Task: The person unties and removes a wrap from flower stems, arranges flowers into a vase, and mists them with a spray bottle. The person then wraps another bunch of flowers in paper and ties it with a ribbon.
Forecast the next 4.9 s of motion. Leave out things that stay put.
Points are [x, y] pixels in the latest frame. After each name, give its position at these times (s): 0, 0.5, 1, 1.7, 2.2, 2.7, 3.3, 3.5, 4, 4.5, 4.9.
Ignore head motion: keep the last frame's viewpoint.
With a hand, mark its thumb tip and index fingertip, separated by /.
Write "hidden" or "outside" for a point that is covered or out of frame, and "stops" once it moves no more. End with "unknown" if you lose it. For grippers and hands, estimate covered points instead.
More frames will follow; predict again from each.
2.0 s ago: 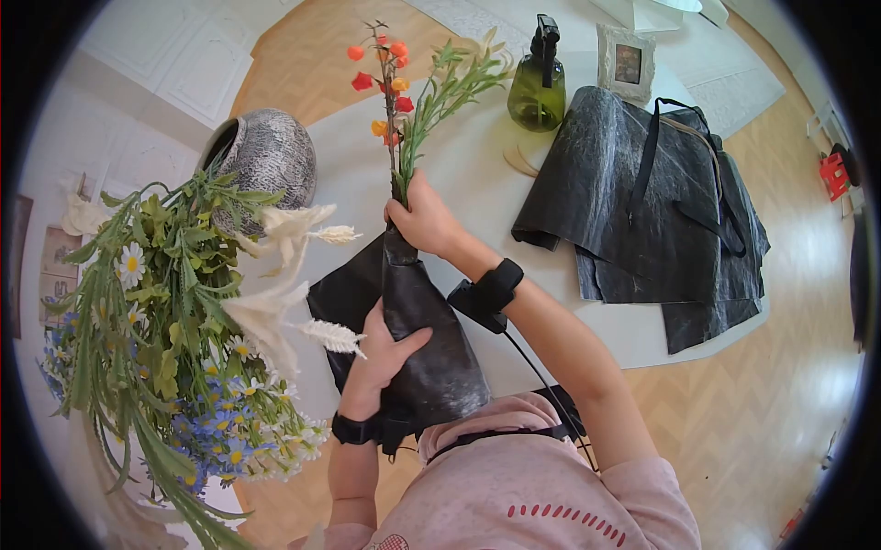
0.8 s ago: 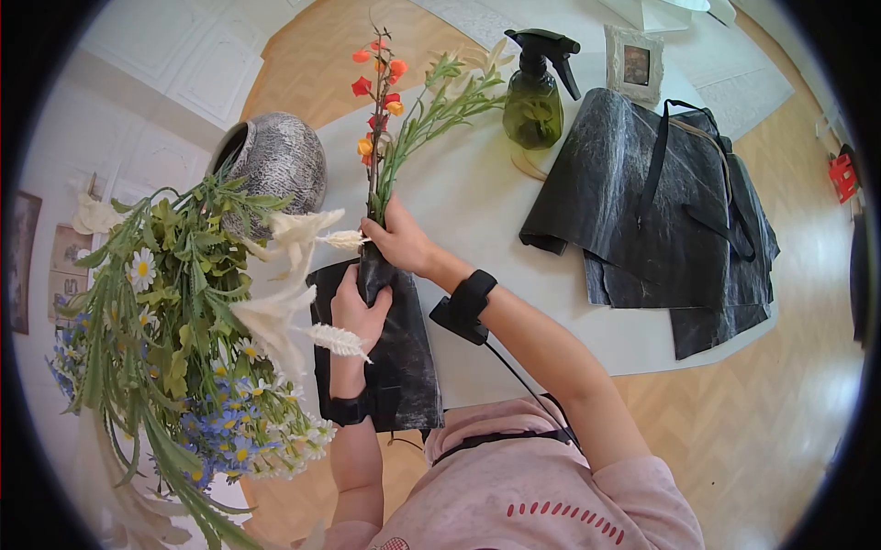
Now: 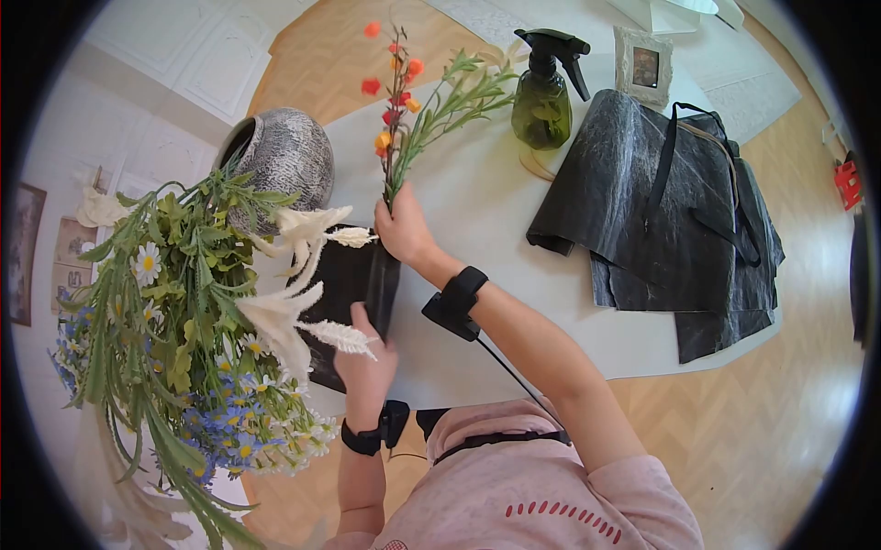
bunch of orange and cream flowers: [410, 124] [420, 139] [413, 140] [436, 130] [442, 133] [443, 139] [440, 140] [438, 136] [439, 135] [440, 140] [443, 147]
black marbled wrapping paper sheet: [358, 291] [416, 331] [412, 327] [433, 309] [428, 324] [424, 322] [451, 318] [530, 285] [529, 324] [499, 323] [498, 347]
left hand: [387, 342]/[360, 309] [426, 337]/[427, 318] [435, 345]/[431, 322] [385, 312]/[363, 290] [388, 370]/[370, 322] [378, 347]/[362, 294] [468, 363]/[462, 318] [531, 343]/[535, 296] [463, 260]/[475, 259] [458, 265]/[466, 258] [444, 202]/[470, 208]
right hand: [377, 200]/[391, 197] [387, 241]/[413, 203] [419, 248]/[451, 232] [443, 265]/[443, 260] [448, 270]/[461, 248] [452, 298]/[470, 273] [461, 292]/[479, 258] [469, 273]/[472, 262] [501, 264]/[492, 250] [529, 269]/[533, 247] [510, 326]/[514, 307]

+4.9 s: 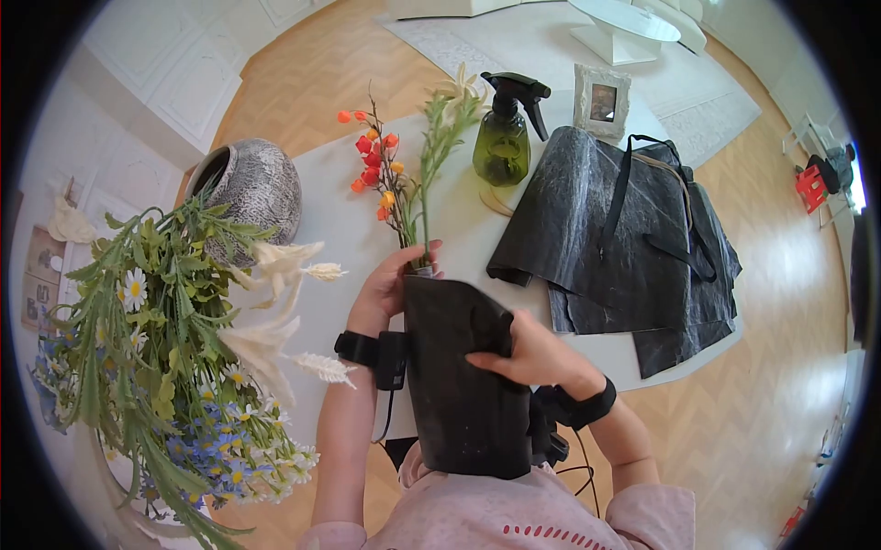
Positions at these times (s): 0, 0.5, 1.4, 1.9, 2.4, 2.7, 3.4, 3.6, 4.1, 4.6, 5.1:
bunch of orange and cream flowers: [409, 186] [349, 176] [358, 189] [357, 191] [425, 201] [435, 210] [434, 202] [430, 198] [444, 197] [430, 205] [442, 171]
black marbled wrapping paper sheet: [465, 374] [527, 357] [614, 360] [492, 293] [465, 336] [457, 350] [440, 361] [439, 360] [433, 340] stops
left hand: [409, 239]/[433, 244] [369, 195]/[369, 207] [370, 180]/[368, 201] [374, 200]/[377, 238] [458, 222]/[451, 226] [475, 270]/[465, 248] [453, 259]/[447, 245] [450, 257]/[448, 246] [469, 273]/[467, 249] [458, 266]/[456, 247] [459, 261]/[464, 238]
right hand: [476, 354]/[478, 336] [603, 359]/[607, 309] [708, 330]/[722, 281] [553, 244]/[563, 205] [511, 248]/[490, 268] [497, 298]/[487, 266] [474, 321]/[475, 290] [472, 316]/[473, 293] [468, 294]/[480, 294] [497, 272]/[480, 255] [454, 288]/[463, 263]

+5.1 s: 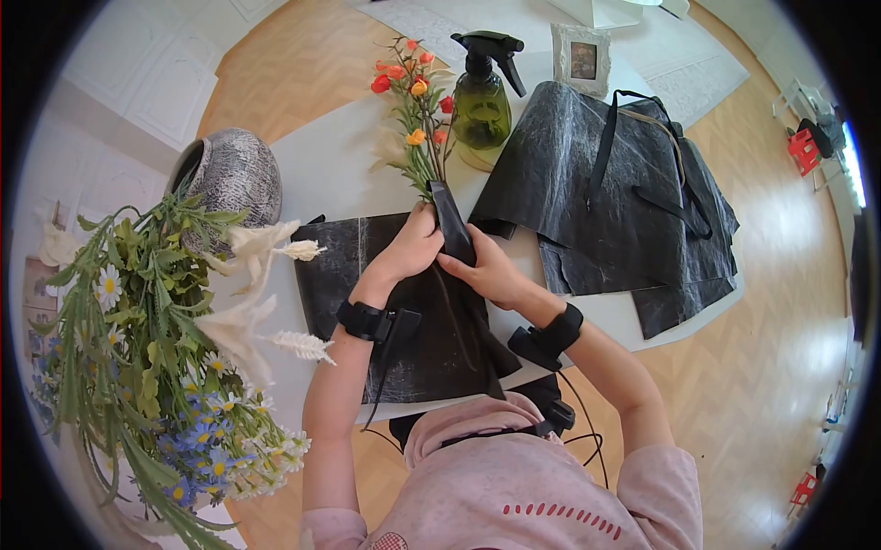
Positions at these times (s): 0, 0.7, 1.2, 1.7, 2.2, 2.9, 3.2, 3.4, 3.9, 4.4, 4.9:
bunch of orange and cream flowers: [418, 137] [421, 138] [423, 137] [412, 135] [392, 130] [346, 131] [325, 144] [337, 170] [341, 144] [343, 172] [346, 204]
black marbled wrapping paper sheet: [427, 313] [413, 317] [406, 342] [429, 344] [430, 340] [449, 319] [454, 321] [456, 328] [448, 320] [487, 315] [555, 321]
left hand: [444, 227]/[447, 204] [363, 265]/[350, 245] [307, 312]/[319, 280] [452, 231]/[478, 205] [458, 224]/[475, 214] [448, 207]/[469, 190] [444, 212]/[463, 201] [451, 229]/[471, 222] [463, 223]/[473, 213] [449, 224]/[480, 201] [467, 248]/[495, 220]
right hand: [440, 255]/[448, 230] [457, 253]/[454, 244] [473, 254]/[476, 241] [481, 269]/[482, 246] [472, 299]/[472, 282] [547, 314]/[539, 275] [557, 291]/[547, 252] [563, 291]/[555, 254] [544, 293]/[539, 257] [581, 253]/[575, 228] [648, 266]/[616, 249]

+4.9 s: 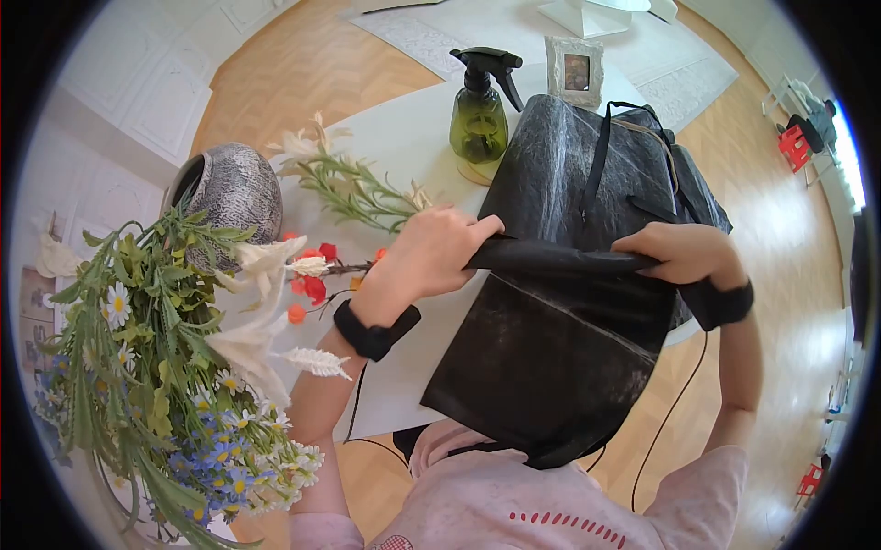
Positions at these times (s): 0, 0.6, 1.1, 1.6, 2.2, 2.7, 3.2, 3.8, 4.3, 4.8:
bunch of orange and cream flowers: [351, 220] [362, 209] [363, 209] [366, 214] [372, 207] [354, 222] [369, 201] [366, 192] [355, 181] [360, 183]
black marbled wrapping paper sheet: [557, 330] [551, 341] [536, 332] [545, 344] [536, 353] [528, 360] [538, 355] [524, 330] [517, 324] [504, 331]
left hand: [470, 262]/[496, 234] [480, 247]/[498, 230] [489, 243]/[509, 222] [497, 268]/[509, 251] [516, 266]/[539, 261] [499, 308]/[497, 280] [525, 281]/[530, 274] [495, 252]/[498, 251] [474, 246]/[478, 240] [491, 254]/[497, 249]
right hand: [645, 273]/[614, 258] [591, 265]/[591, 255] [579, 279]/[584, 255] [595, 277]/[596, 270] [572, 316]/[576, 295] [563, 317]/[563, 300] [579, 324]/[584, 305] [576, 318]/[577, 285] [578, 296]/[580, 274] [586, 305]/[585, 289]

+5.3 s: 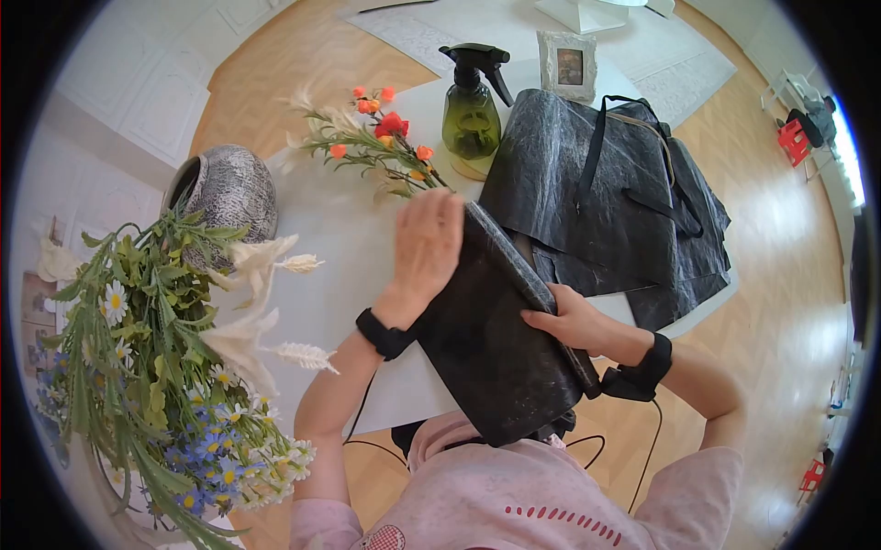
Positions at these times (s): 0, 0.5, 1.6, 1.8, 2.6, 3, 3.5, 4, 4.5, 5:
bunch of orange and cream flowers: [383, 148] [387, 159] [367, 156] [368, 154] [363, 154] [351, 153] [352, 160] [368, 163] [383, 158] [378, 156]
black marbled wrapping paper sheet: [496, 327] [473, 333] [504, 306] [488, 312] [467, 332] [440, 311] [465, 351] [468, 330] stops
left hand: [466, 223]/[467, 211] [420, 269]/[428, 254] [443, 257]/[461, 255] [440, 259]/[455, 255] [420, 265]/[441, 265] [422, 261]/[437, 260] [388, 244]/[414, 221] [417, 258]/[421, 257] [416, 247]/[430, 246] [431, 231]/[446, 242]
right hand: [523, 319]/[525, 311] [509, 319]/[518, 301] [485, 315]/[462, 303] [520, 285]/[495, 266] [474, 289]/[491, 257] [435, 339]/[452, 313] [454, 336]/[436, 313] [461, 314]/[453, 315] [453, 308]/[455, 316] [450, 317]/[446, 312]

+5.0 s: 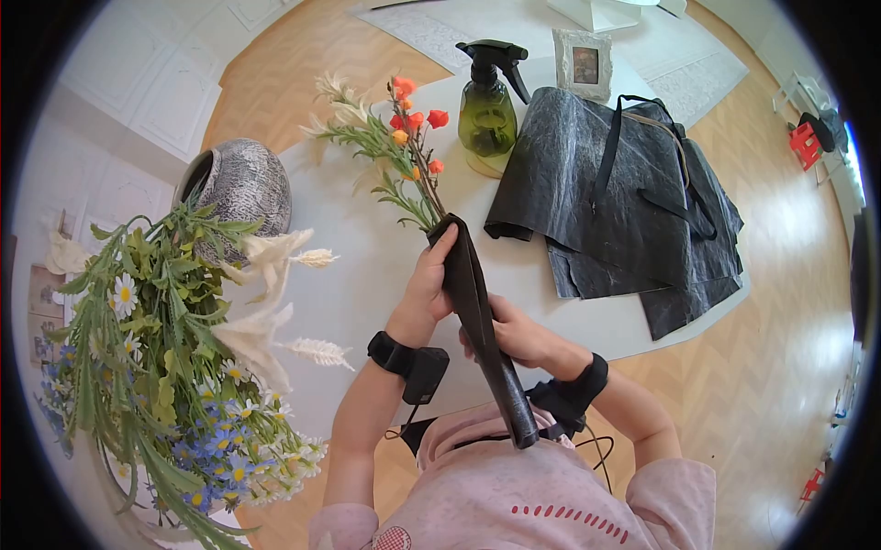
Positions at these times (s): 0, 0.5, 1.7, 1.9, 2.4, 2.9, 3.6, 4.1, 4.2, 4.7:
bunch of orange and cream flowers: [394, 151] [401, 158] [399, 154] [399, 155] [399, 156] [396, 158] [364, 156] [361, 155] [362, 154] [376, 156]
black marbled wrapping paper sheet: [482, 327] [484, 342] [454, 343] [460, 344] [461, 349] [453, 353] [464, 335] [452, 332] [448, 323] [447, 334]
left hand: [446, 227]/[462, 239] [464, 253]/[471, 246] [449, 263]/[459, 256] [451, 266]/[458, 258] [454, 276]/[457, 265] [449, 282]/[453, 268] [432, 256]/[443, 230] [427, 247]/[430, 223] [427, 245]/[431, 220] [437, 267]/[443, 260]
right hand: [464, 314]/[460, 309] [448, 226]/[460, 233] [441, 232]/[450, 232] [438, 232]/[448, 231] [434, 229]/[441, 227] [429, 238]/[438, 241] [449, 290]/[466, 278] [456, 311]/[476, 289] [448, 338]/[464, 303] [467, 365]/[479, 349]

